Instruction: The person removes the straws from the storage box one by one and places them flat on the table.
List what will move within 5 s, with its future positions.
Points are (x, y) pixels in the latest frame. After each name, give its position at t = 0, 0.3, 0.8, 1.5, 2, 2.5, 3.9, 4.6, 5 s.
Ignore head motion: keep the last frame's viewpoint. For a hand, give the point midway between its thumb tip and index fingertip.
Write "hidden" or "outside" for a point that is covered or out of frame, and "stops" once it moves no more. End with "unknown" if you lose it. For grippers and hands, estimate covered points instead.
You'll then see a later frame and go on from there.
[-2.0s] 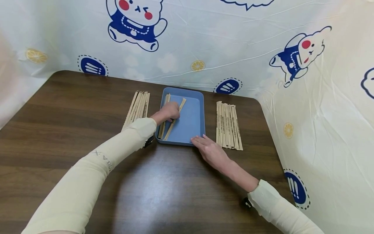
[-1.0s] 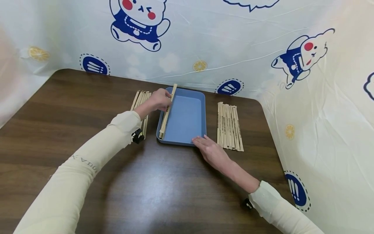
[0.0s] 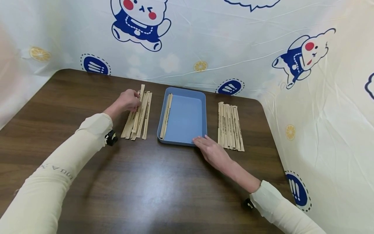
paper-wrapped straw: (138, 109) (132, 111) (130, 113) (128, 113) hidden hidden hidden hidden hidden
paper-wrapped straw: (167, 117) (167, 117) (167, 117) (167, 117) (167, 117) (167, 117) (176, 120) stops
left hand: (133, 100) (128, 102) (126, 105) (127, 100) (153, 98) (170, 99) (173, 114) (169, 115) (173, 112)

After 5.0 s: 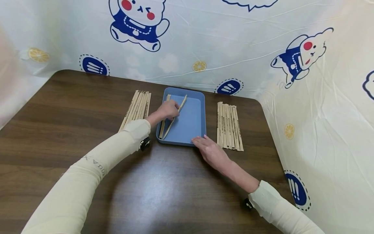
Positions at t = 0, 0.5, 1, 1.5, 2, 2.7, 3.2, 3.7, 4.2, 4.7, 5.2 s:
paper-wrapped straw: (175, 118) (169, 109) (149, 108) (138, 109) (135, 112) (133, 114) hidden hidden hidden hidden hidden
left hand: (172, 112) (165, 101) (146, 98) (134, 102) (132, 105) (131, 105) (148, 102) (165, 102) (171, 105) stops

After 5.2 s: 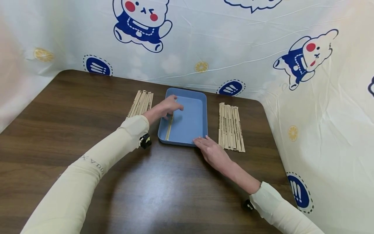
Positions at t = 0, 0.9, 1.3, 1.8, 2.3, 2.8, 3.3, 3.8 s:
paper-wrapped straw: (171, 119) (176, 120) (177, 120) (176, 117) (168, 108) (148, 107) (140, 110) (139, 114)
left hand: (174, 103) (175, 115) (173, 114) (172, 112) (165, 101) (144, 101) (134, 104) (133, 106)

